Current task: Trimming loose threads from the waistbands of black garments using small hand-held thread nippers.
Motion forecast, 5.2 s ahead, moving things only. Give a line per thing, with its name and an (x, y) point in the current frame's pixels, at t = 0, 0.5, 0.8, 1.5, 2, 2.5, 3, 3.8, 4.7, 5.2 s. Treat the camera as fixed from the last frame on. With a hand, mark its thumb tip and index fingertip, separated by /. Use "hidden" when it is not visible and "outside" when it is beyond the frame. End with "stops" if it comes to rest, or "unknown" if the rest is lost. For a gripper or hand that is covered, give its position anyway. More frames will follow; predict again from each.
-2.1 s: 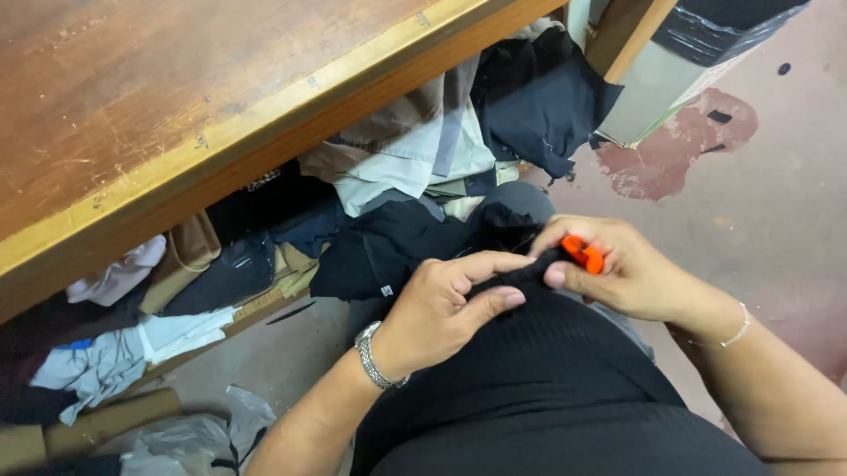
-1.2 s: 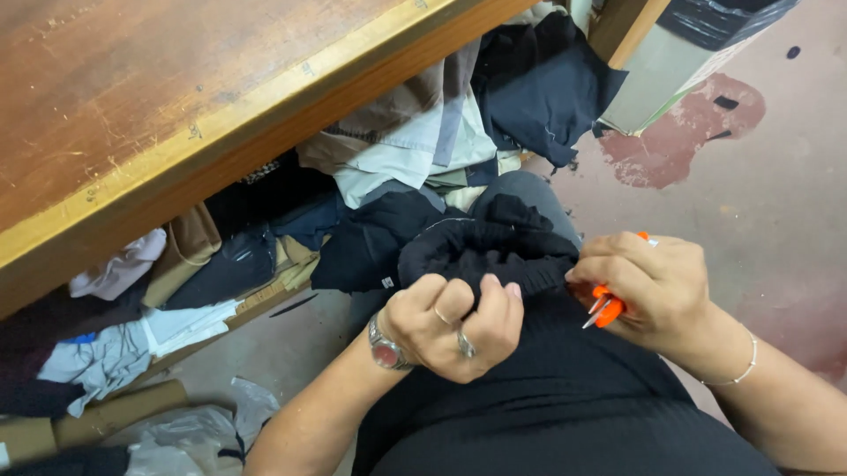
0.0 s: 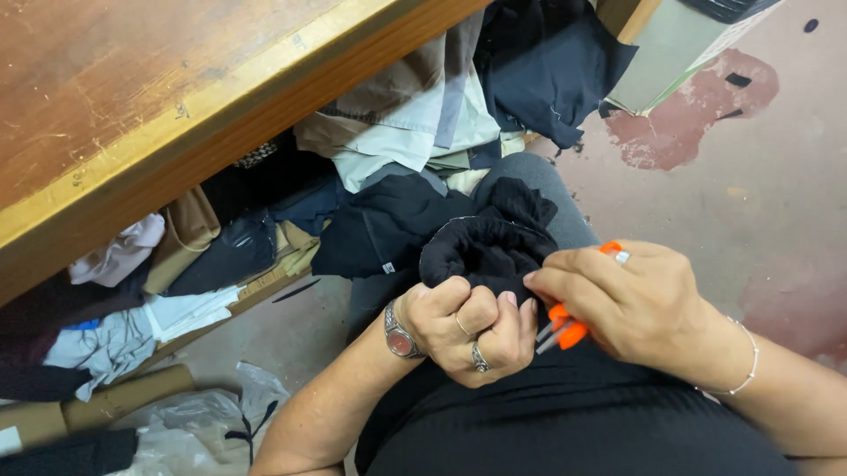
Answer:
black garment with elastic waistband: (492, 243) (494, 239) (483, 235) (548, 234) (536, 235) (516, 240) (504, 244) (500, 246) (517, 226) (516, 225)
orange thread nippers: (565, 328) (590, 300) (597, 213) (774, 224) (707, 245) (660, 270) (614, 335) (580, 266) (600, 229) (601, 258)
left hand: (531, 320)/(526, 311) (521, 314)/(521, 310) (462, 295)/(481, 298) (466, 307)/(472, 308) (505, 278)/(528, 259) (507, 282)/(525, 282) (534, 316)/(535, 311) (504, 306)/(516, 300) (511, 261)/(510, 280) (509, 251)/(479, 291)
right hand: (561, 295)/(537, 276) (553, 289)/(547, 283) (594, 225)/(600, 204) (742, 186)/(739, 197) (640, 232)/(657, 231) (607, 262)/(612, 260) (569, 296)/(553, 280) (604, 269)/(564, 240) (558, 225)/(557, 223) (589, 240)/(556, 253)

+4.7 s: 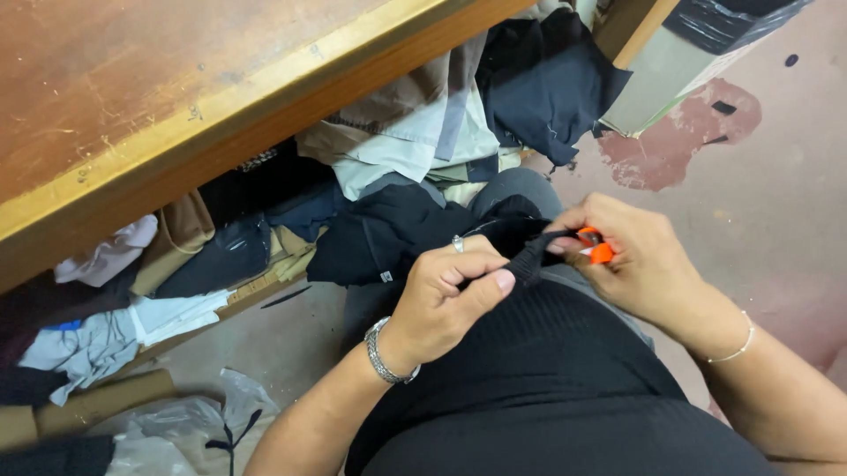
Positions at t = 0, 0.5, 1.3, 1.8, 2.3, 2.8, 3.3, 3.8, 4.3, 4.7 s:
black garment with elastic waistband: (516, 241) (517, 239) (514, 235) (519, 238) (519, 238) (523, 241) (523, 250) (539, 241) (523, 240) (530, 240)
orange thread nippers: (596, 246) (597, 275) (648, 214) (630, 261) (679, 244) (630, 288) (646, 203) (611, 279) (611, 287) (622, 272)
left hand: (511, 275)/(509, 294) (509, 265)/(479, 303) (507, 258)/(490, 295) (522, 270)/(543, 249) (518, 274)/(523, 236) (525, 282)/(532, 245) (519, 303)/(545, 253) (537, 278)/(541, 244) (553, 282)/(549, 285) (530, 288)/(554, 269)
right hand: (555, 241)/(554, 239) (585, 257)/(554, 268) (605, 210)/(606, 207) (586, 255)/(581, 255) (624, 227)/(617, 243) (570, 282)/(587, 286) (660, 210)/(641, 186) (563, 286)/(574, 284) (561, 292)/(577, 292) (574, 282)/(582, 286)

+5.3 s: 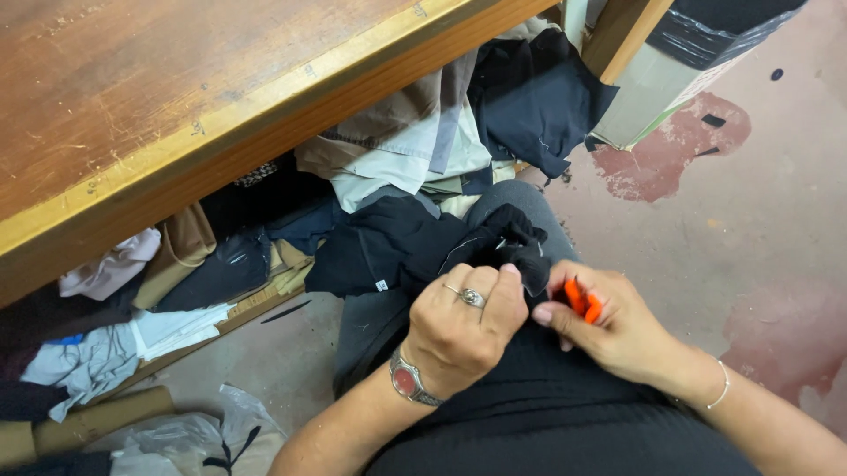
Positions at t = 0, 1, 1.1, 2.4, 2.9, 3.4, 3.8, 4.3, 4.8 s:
black garment with elastic waistband: (503, 247) (503, 256) (495, 266) (488, 277) (488, 275) (491, 275) (492, 273) stops
orange thread nippers: (582, 300) (610, 303) (621, 329) (571, 351) (604, 310) (634, 307) (606, 340) (570, 354) (565, 357)
left hand: (515, 272)/(510, 275) (502, 285)/(498, 289) (510, 317)/(510, 315) (530, 352)/(527, 340) (520, 375)/(529, 350) (508, 356)/(519, 349) (513, 351)/(521, 343) stops
right hand: (535, 311)/(553, 312) (566, 295)/(576, 292) (591, 278)/(592, 290) (543, 324)/(543, 318) (556, 345)/(537, 302) (583, 290)/(566, 293) (577, 313)/(565, 300) (559, 320)/(533, 305) (554, 315)/(528, 302)

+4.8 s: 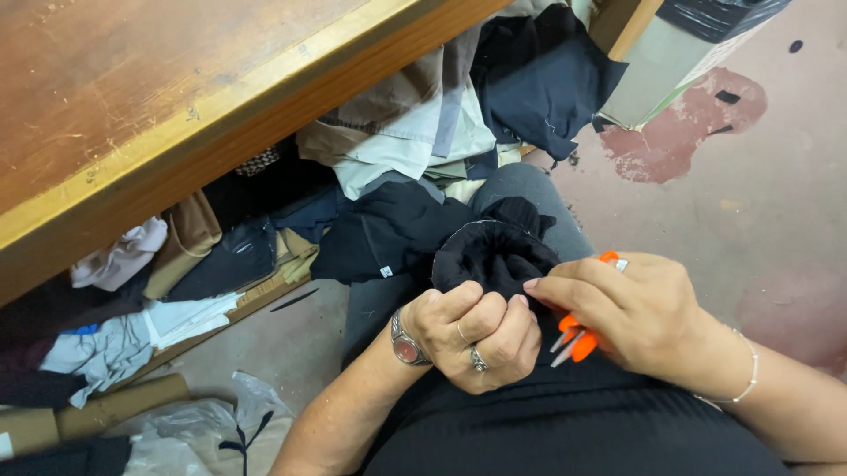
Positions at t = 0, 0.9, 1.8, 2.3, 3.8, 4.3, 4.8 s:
black garment with elastic waistband: (496, 250) (497, 249) (493, 250) (494, 248) (507, 228) (509, 236) (512, 234)
orange thread nippers: (576, 338) (598, 304) (607, 257) (595, 302) (578, 307) (619, 213) (630, 258)
left hand: (524, 330)/(525, 324) (509, 316)/(522, 317) (496, 325)/(513, 320) (511, 319)/(521, 316) (509, 258)/(514, 276) (522, 272)/(525, 275) (520, 262)/(525, 273)
right hand: (565, 297)/(538, 283) (580, 281)/(570, 292) (558, 266)/(552, 255) (559, 291)/(563, 294) (557, 252)/(543, 251) (596, 188)/(591, 192) (562, 269)/(566, 240)

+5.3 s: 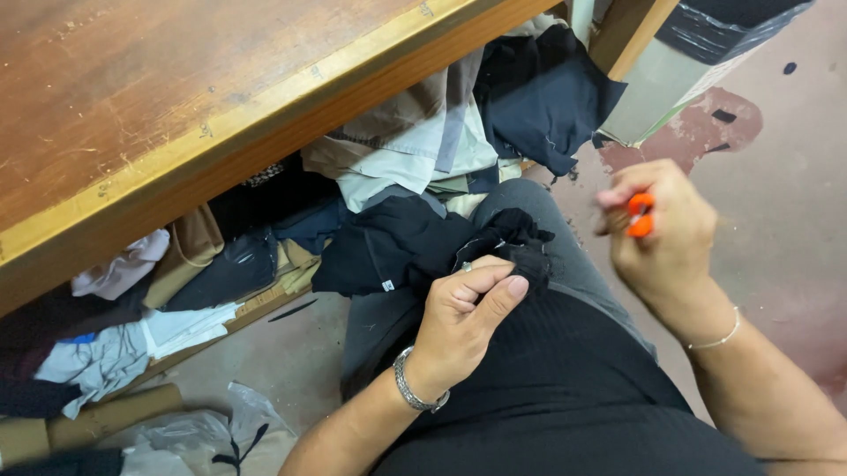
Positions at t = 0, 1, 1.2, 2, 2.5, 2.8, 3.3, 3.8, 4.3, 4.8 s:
black garment with elastic waistband: (511, 249) (517, 249) (520, 246) (520, 251) (514, 248) (514, 265) (510, 261) (503, 262) (501, 249) (486, 257)
orange thread nippers: (641, 216) (589, 269) (591, 269) (595, 269) (587, 271) (578, 291) (791, 166) (623, 229) (682, 200) (738, 213)
left hand: (521, 280)/(503, 312) (516, 262)/(531, 222) (527, 270)/(509, 230) (522, 281)/(522, 280) (488, 257)/(484, 285) (498, 274)/(495, 280) (502, 328)/(463, 316) (446, 284)/(404, 274) (411, 253)/(382, 260) (334, 252)/(315, 262)
right hand: (622, 194)/(616, 202) (547, 278)/(549, 248) (545, 267)/(545, 277) (553, 280)/(557, 275) (545, 300)/(549, 278) (533, 312)/(541, 302) (735, 147)/(800, 117) (591, 260)/(569, 260) (641, 244)/(615, 219) (678, 261)/(655, 238)

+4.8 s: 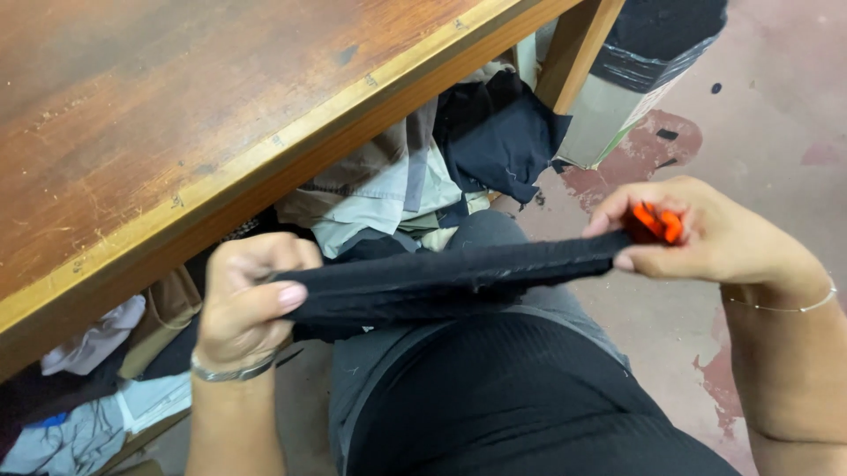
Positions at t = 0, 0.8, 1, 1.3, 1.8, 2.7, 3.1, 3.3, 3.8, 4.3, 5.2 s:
black garment with elastic waistband: (443, 284) (485, 272) (480, 288) (476, 284) (492, 277) (473, 297) (468, 294) (470, 293) (472, 290) (467, 289) (462, 295)
orange thread nippers: (658, 222) (573, 247) (531, 267) (553, 262) (590, 239) (551, 325) (547, 326) (543, 305) (566, 353) (569, 324) (546, 273)
left hand: (299, 295)/(284, 306) (463, 293)/(463, 298) (468, 301)/(467, 310) (456, 290)/(424, 323) (451, 287)/(413, 322) (488, 350)/(499, 341) (487, 346)/(491, 349) (487, 345)/(491, 352) (480, 356)/(488, 354) (470, 345)/(482, 346) (438, 341)/(444, 354)
right hand: (617, 270)/(595, 252) (535, 276)/(498, 219) (502, 296)/(495, 289) (515, 281)/(518, 284) (546, 257)/(550, 263) (517, 331)/(524, 311) (540, 344)/(533, 304) (540, 321)/(543, 280) (519, 337)/(506, 320) (527, 312)/(522, 320) (559, 285)/(539, 272)

